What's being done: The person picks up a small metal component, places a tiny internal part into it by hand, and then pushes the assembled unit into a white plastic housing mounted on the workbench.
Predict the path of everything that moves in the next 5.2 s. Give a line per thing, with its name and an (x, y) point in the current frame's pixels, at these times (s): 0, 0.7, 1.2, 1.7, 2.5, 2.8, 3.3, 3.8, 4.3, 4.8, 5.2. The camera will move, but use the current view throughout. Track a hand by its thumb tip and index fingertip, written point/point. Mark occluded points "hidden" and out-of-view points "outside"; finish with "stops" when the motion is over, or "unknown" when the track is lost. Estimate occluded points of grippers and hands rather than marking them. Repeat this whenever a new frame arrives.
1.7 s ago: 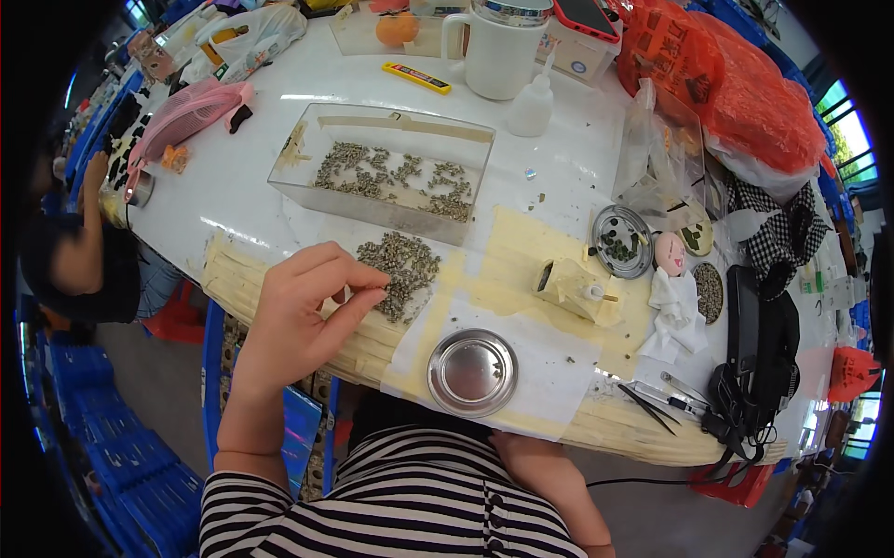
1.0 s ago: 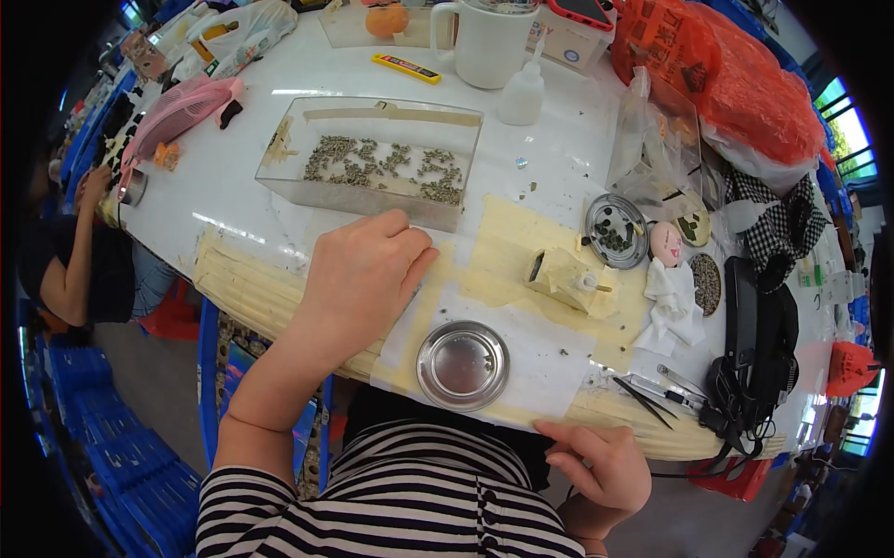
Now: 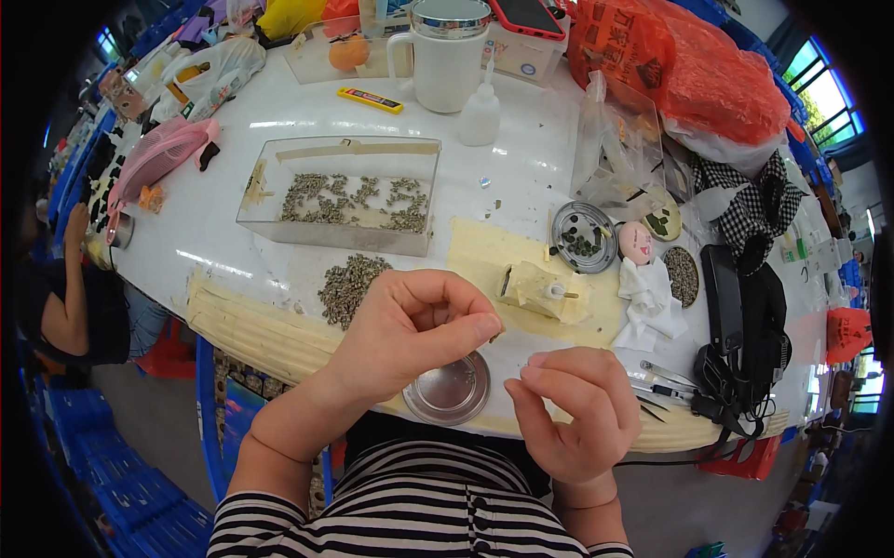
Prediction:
small metal component: (493, 339) (514, 350) (509, 357) (506, 356) (495, 346) (491, 338) (495, 339) (505, 347) stops
left hand: (484, 327)/(489, 325) (494, 365)/(507, 341) (490, 363)/(502, 344) (491, 359)/(500, 340) (484, 357)/(491, 338) (478, 353)/(486, 337) (485, 353)/(489, 341) (498, 355)/(494, 337) (492, 350)/(495, 340) (486, 350)/(489, 349) (484, 347)/(488, 349)
right hand: (509, 379)/(524, 369) (511, 356)/(521, 344) (511, 359)/(514, 350) (509, 360)/(513, 348) (500, 353)/(500, 330) (499, 354)/(494, 328) (502, 349)/(502, 324) (506, 348)/(514, 329) (502, 352)/(512, 338) (496, 353)/(505, 330) (498, 351)/(506, 333)

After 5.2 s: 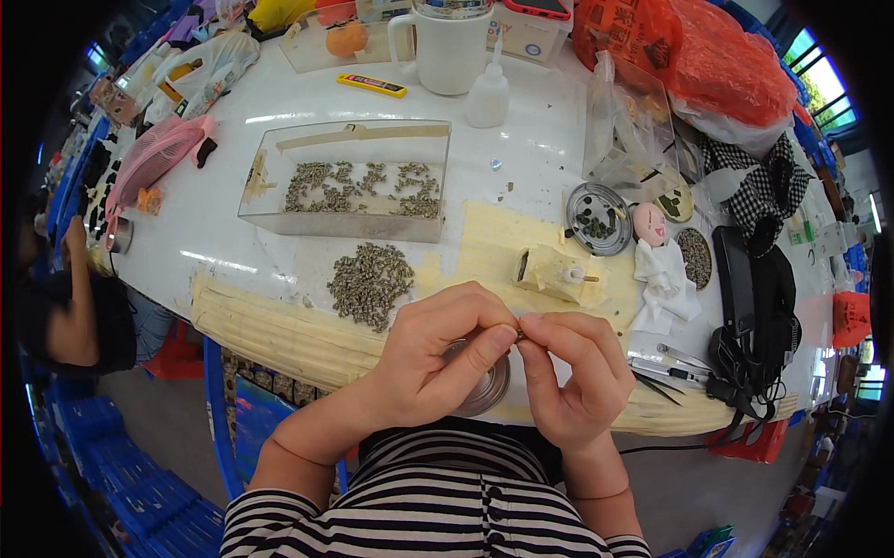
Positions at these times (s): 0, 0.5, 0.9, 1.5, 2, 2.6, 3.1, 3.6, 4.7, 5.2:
small metal component: (520, 335) (530, 338) (532, 329) (515, 316) (511, 314) (520, 328) (521, 327) (523, 330) (518, 323) (517, 322)
left hand: (505, 333)/(509, 336) (511, 337)/(519, 327) (514, 348)/(526, 321) (500, 331)/(506, 309) (502, 323)/(508, 303) (501, 347)/(513, 331) (504, 347)/(515, 332) (502, 341)/(518, 321) (505, 341)/(510, 323) (501, 330)/(507, 314)

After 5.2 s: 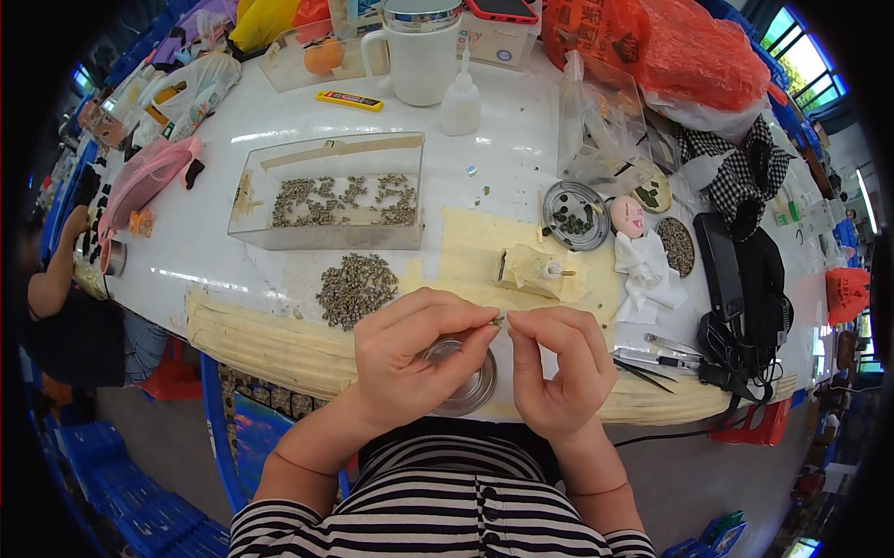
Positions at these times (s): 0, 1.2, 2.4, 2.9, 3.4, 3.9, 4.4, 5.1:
small metal component: (499, 319) (499, 320) (509, 329) (508, 329) (508, 329) (507, 331) (516, 341) (521, 348)
thin brass-colored pin: (567, 273) (567, 273) (572, 321) (559, 325) (559, 325) (573, 272) stops
right hand: (515, 325)/(516, 311) (583, 301)/(590, 286) (584, 315)/(581, 302) (567, 324)/(563, 311) (566, 324)/(563, 311) (582, 275)/(593, 263) (514, 344)/(508, 340) (506, 360)/(509, 342)

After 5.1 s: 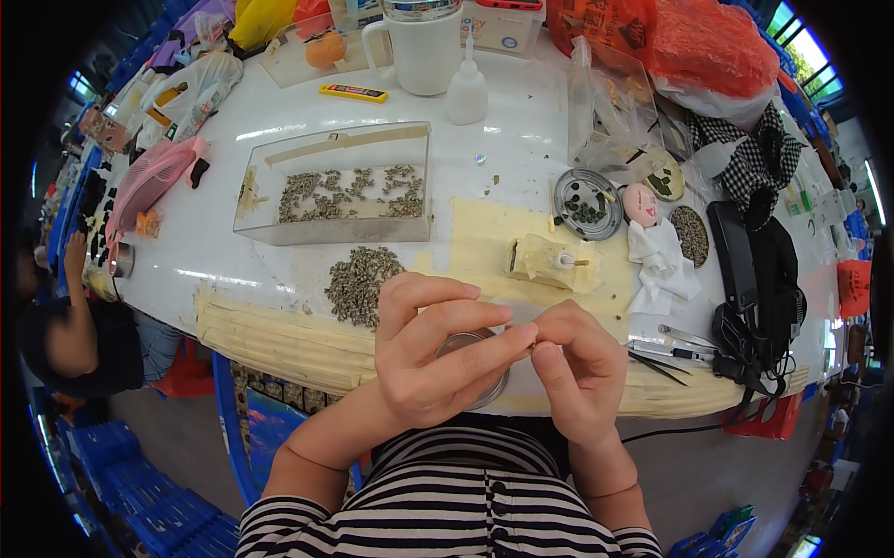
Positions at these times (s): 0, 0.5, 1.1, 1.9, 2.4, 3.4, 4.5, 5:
left hand: (498, 358)/(524, 328) (509, 343)/(515, 322) (510, 347)/(522, 329) (500, 351)/(514, 333) (511, 353)/(524, 334) (505, 339)/(513, 319) (503, 353)/(517, 329) (509, 368)/(531, 339)

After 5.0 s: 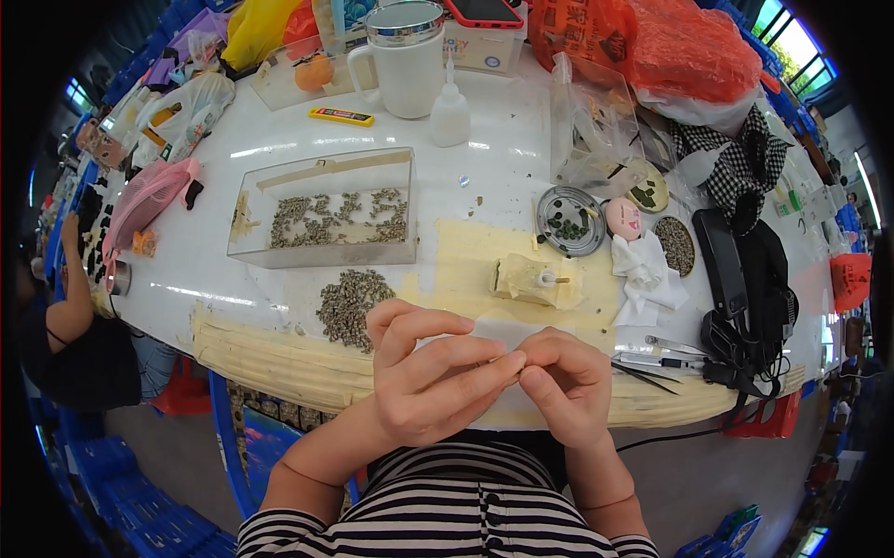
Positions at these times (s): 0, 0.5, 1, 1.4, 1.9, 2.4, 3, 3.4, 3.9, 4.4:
small metal component: (521, 368) (507, 351) (520, 367) (510, 356) (522, 364) (518, 360) (515, 355) (524, 363) (509, 355) (514, 352)
left hand: (495, 384)/(514, 356) (493, 367)/(500, 344) (497, 381)/(513, 359) (496, 365)/(500, 352) (502, 376)/(513, 360) (498, 372)/(510, 354) (498, 364)/(507, 348) (497, 379)/(512, 354) (490, 370)/(498, 349) (493, 366)/(503, 344)
right hand: (509, 377)/(512, 364) (507, 366)/(517, 350) (507, 376)/(522, 363) (506, 372)/(520, 352) (513, 370)/(530, 359) (508, 366)/(521, 350) (510, 368)/(526, 351) (513, 370)/(526, 357) (508, 373)/(518, 347) (506, 373)/(527, 352)

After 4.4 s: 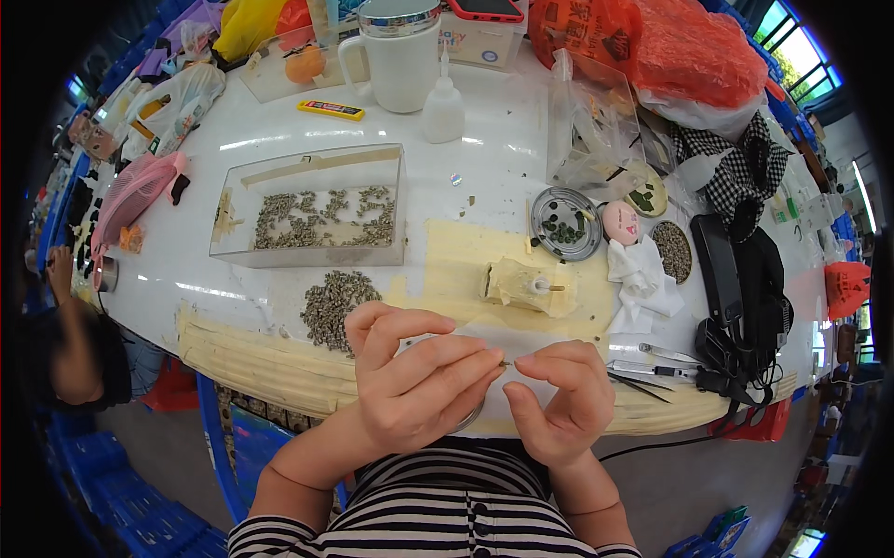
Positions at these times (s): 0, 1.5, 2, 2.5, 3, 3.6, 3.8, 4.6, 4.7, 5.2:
small metal component: (504, 363) (512, 375) (502, 361) (468, 377) (441, 392) (441, 392) (441, 392) (441, 392) (441, 392) hidden
left hand: (482, 375)/(493, 354) (484, 392)/(501, 364) (485, 370)/(492, 355) (450, 387)/(458, 373) (365, 334)/(363, 323) (378, 312)/(371, 303) (376, 312)/(368, 304) (372, 315)/(367, 312) (375, 316)/(371, 312) (485, 360)/(486, 341)
right hand: (496, 382)/(518, 363) (492, 383)/(510, 367) (489, 382)/(512, 357) (525, 368)/(529, 358) (525, 365)/(525, 361) (516, 367)/(519, 362) (514, 367)/(517, 361) (509, 368)/(513, 363) (508, 368)/(512, 363) (509, 360)/(515, 347)

